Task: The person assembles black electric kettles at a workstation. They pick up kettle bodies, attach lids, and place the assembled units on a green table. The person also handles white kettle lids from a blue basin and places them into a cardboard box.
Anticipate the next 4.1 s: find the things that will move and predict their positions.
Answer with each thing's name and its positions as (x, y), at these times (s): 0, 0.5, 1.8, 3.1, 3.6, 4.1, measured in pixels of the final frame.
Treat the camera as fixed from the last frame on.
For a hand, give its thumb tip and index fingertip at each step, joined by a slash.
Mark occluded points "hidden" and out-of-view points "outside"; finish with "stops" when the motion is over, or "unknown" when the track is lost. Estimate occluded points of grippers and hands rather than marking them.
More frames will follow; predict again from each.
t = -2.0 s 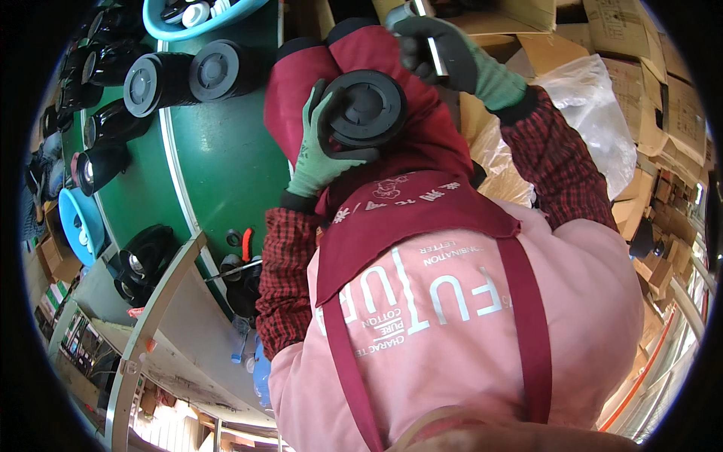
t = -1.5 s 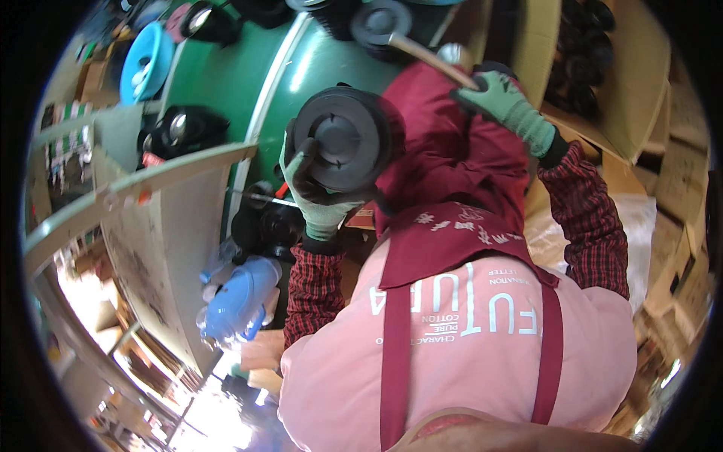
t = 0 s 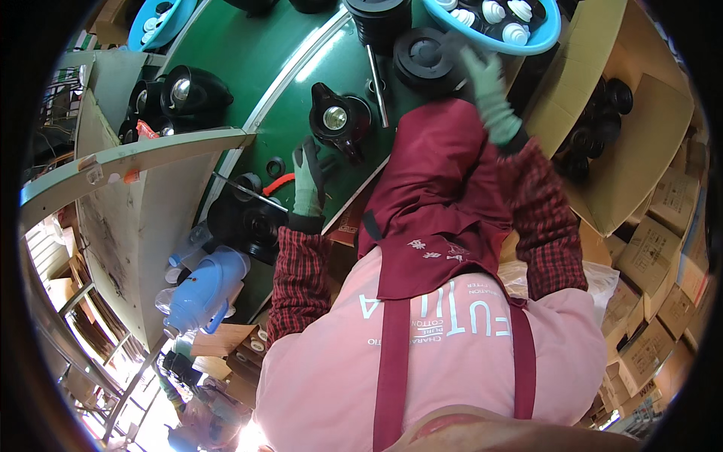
black and white kettle lid: hidden hidden (299, 150) (334, 115) (332, 115) (324, 110)
left hand: (317, 145)/(307, 137) (330, 142)/(315, 131) (316, 151)/(294, 127) (330, 129)/(333, 68) (320, 144)/(344, 90) (328, 136)/(343, 77)
right hand: (458, 45)/(458, 37) (458, 15)/(474, 4) (374, 120)/(376, 104) (339, 164)/(365, 110) (333, 159)/(359, 107) (344, 153)/(359, 105)

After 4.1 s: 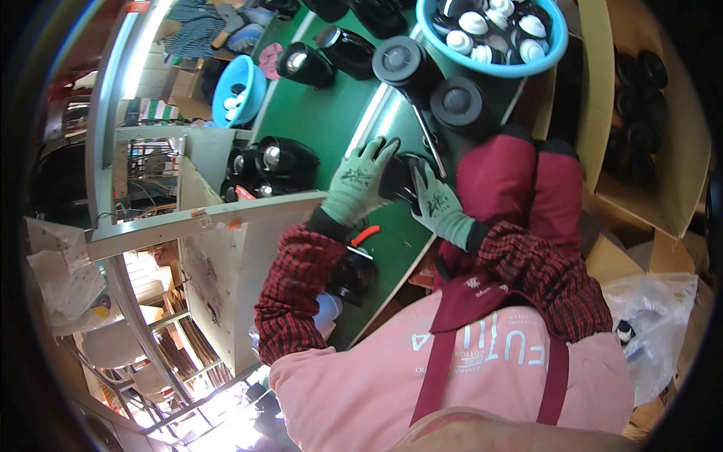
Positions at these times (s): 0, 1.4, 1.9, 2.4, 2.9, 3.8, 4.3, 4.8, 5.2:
black kettle body: (401, 177) (329, 99) (332, 91) stops
black and white kettle lid: (384, 173) (303, 89) (307, 79) stops
black kettle body: (287, 158) (287, 158) (287, 158) (287, 158) (287, 158) (298, 142) (435, 213) (475, 228) (457, 236)
left hand: (392, 194)/(391, 144) (305, 103)/(302, 72) (403, 236)/(432, 184) (406, 248)/(405, 187) (398, 259)/(359, 194) (322, 158)/(318, 145) (369, 227)/(343, 192) (435, 242)/(440, 218) (419, 247)/(417, 218)
right hand: (414, 207)/(417, 163) (461, 216)/(455, 179) unknown

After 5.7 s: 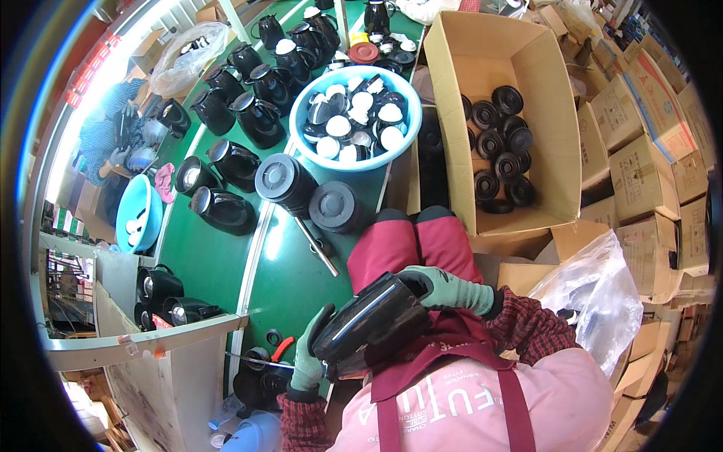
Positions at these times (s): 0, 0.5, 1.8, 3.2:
black kettle body: (371, 324) (339, 320) (347, 306) (364, 305)
round black base cap: (332, 205) (332, 205) (387, 259) (411, 257)
left hand: (338, 340)/(330, 310) (337, 335)/(338, 314) (321, 317)/(318, 300) (334, 316)/(323, 290)
right hand: (408, 309)/(390, 281) (358, 249)/(354, 223) (397, 280)/(378, 243) (415, 261)/(393, 238)

